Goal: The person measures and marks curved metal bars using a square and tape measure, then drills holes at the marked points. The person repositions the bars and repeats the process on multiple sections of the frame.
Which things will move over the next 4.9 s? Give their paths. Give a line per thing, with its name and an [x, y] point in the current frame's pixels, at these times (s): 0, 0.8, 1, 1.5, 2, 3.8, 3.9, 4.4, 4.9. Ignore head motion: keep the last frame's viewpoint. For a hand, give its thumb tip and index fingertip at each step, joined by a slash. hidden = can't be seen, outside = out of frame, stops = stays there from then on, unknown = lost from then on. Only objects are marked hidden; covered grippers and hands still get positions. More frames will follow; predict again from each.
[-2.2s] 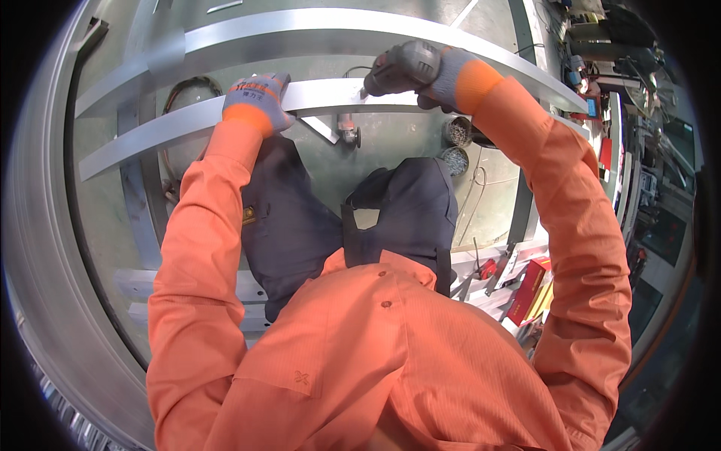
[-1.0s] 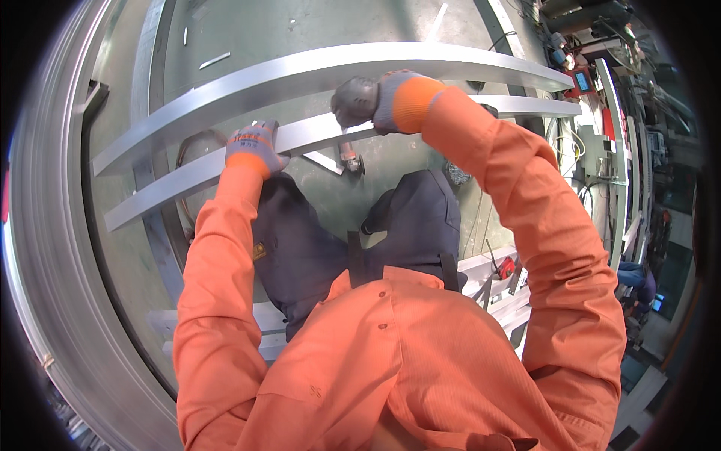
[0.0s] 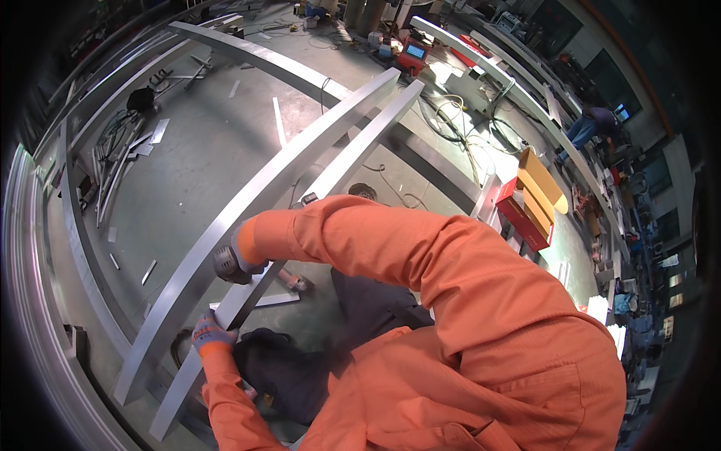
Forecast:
black cordless drill: [230, 263] [218, 271] [229, 262] [219, 262] [215, 262] [238, 252] [241, 253] [236, 253] [234, 254]
right hand: [252, 279]/[249, 277] [245, 280]/[244, 278] [249, 274]/[249, 273] [241, 277]/[240, 277] [241, 280]/[237, 282] [259, 259]/[261, 253] [266, 261]/[265, 251] [257, 260]/[259, 255] [254, 264]/[249, 257]

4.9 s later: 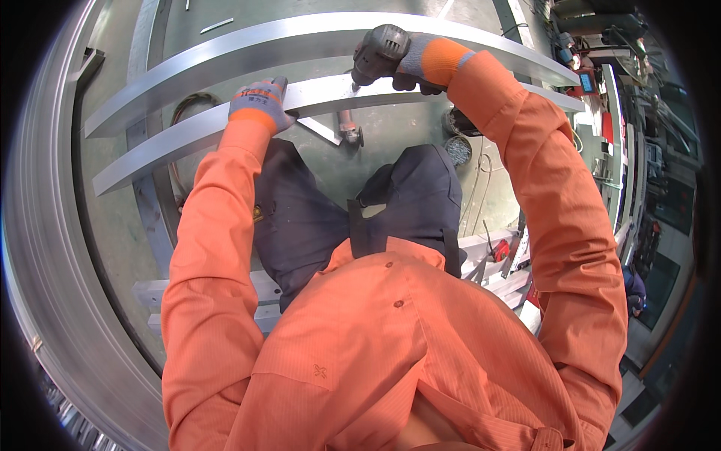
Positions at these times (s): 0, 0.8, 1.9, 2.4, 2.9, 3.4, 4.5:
black cordless drill: [382, 54] [373, 67] [506, 231] [468, 205] [439, 186] [456, 202] [426, 188]
left hand: [288, 118]/[279, 88] [288, 117]/[275, 88] [280, 95]/[264, 51] [445, 146]/[447, 130] [420, 129]/[407, 132] [360, 65]/[350, 66] [377, 162]/[362, 146]
right hand: [395, 81]/[390, 71] [382, 92]/[388, 92] [507, 231]/[497, 218] [470, 223]/[476, 211] [441, 208]/[440, 203] [447, 214]/[448, 207] [439, 214]/[432, 208]

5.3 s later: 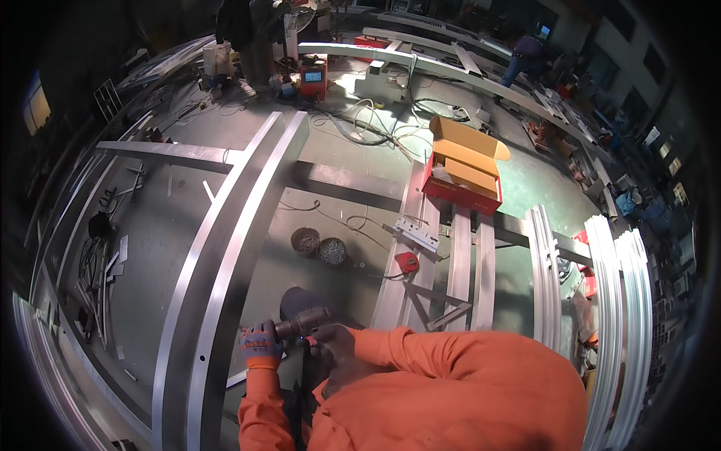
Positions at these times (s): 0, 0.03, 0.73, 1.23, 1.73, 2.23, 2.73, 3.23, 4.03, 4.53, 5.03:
black cordless drill: [311, 328] [313, 326] [323, 321] [317, 324] [260, 273] [239, 280] [241, 275] [238, 277] [212, 256] [236, 272] [241, 275]
left hand: [275, 338]/[270, 330] [276, 337]/[270, 329] [167, 365]/[158, 362] [211, 411]/[182, 394] [214, 409]/[190, 397] [213, 407]/[192, 398] [213, 407]/[192, 399] [213, 407]/[192, 399] [215, 408]/[197, 402] [219, 413]/[200, 405] [218, 414]/[199, 407]
right hand: [313, 336]/[307, 337] [313, 336]/[307, 337] [319, 331]/[310, 332] [319, 329]/[312, 334] [256, 282]/[259, 285] [236, 289]/[244, 293] [238, 287]/[245, 290] [237, 291]/[245, 291] [225, 268]/[226, 265] [245, 277]/[234, 278] [248, 287]/[243, 284]

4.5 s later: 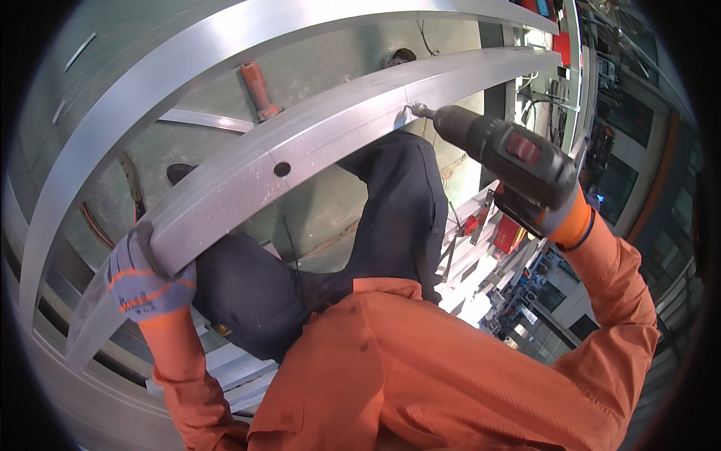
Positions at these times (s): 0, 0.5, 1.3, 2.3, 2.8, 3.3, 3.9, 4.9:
black cordless drill: [509, 160] [522, 190] [507, 202] [531, 178] [521, 172] [493, 142] [407, 44] [391, 41]
left hand: [177, 248]/[145, 223] [178, 255]/[144, 230] [178, 257]/[143, 233] [178, 258]/[143, 235] [177, 257]/[141, 236] [177, 245]/[146, 226] [164, 227]/[119, 175] [178, 201]/[130, 156]
right hand: [513, 188]/[503, 164] [511, 211]/[504, 190] [505, 229]/[496, 201] [528, 194]/[517, 176] [514, 180]/[507, 167] [505, 154]/[497, 127] [386, 69]/[372, 59] [399, 82]/[388, 63]

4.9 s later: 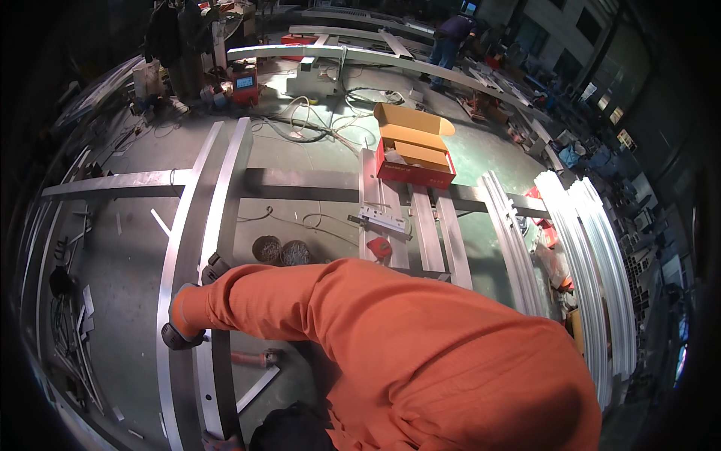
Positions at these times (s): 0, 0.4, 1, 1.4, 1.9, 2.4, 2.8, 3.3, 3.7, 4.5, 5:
black cordless drill: [180, 331] [185, 323] [199, 323] [190, 307] [187, 300] [184, 296] [187, 301] [182, 313] [185, 305] [180, 315] [195, 300]
right hand: [198, 333]/[195, 329] [207, 326]/[207, 324] [212, 323]/[209, 312] [201, 307]/[196, 321] [210, 307]/[200, 305] [205, 294]/[198, 295] [203, 301]/[198, 299] [195, 312]/[195, 308] [205, 320]/[201, 320] [202, 335]/[202, 323] [214, 306]/[208, 302]

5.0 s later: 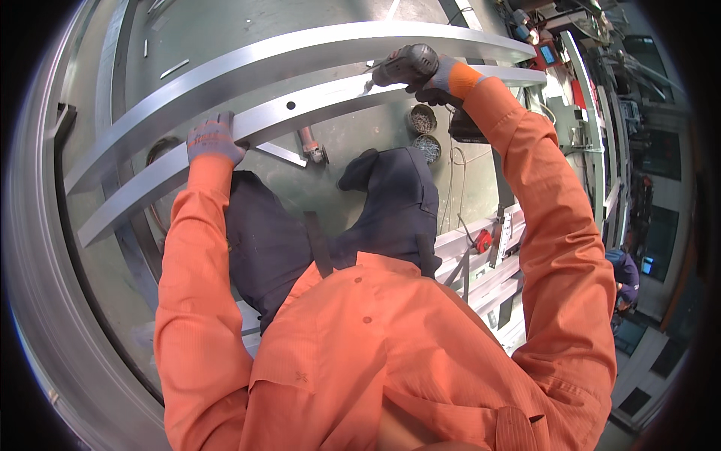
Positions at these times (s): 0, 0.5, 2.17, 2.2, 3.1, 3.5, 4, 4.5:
black cordless drill: [410, 68] [404, 57] [393, 54] [394, 53] [386, 64] [394, 60] [453, 143] [434, 206]
right hand: [414, 92]/[409, 83] [418, 84]/[409, 82] [407, 80]/[406, 78] [407, 79]/[406, 78] [395, 89]/[399, 89] [405, 85]/[409, 81] [446, 150]/[438, 138] [421, 208]/[419, 196]

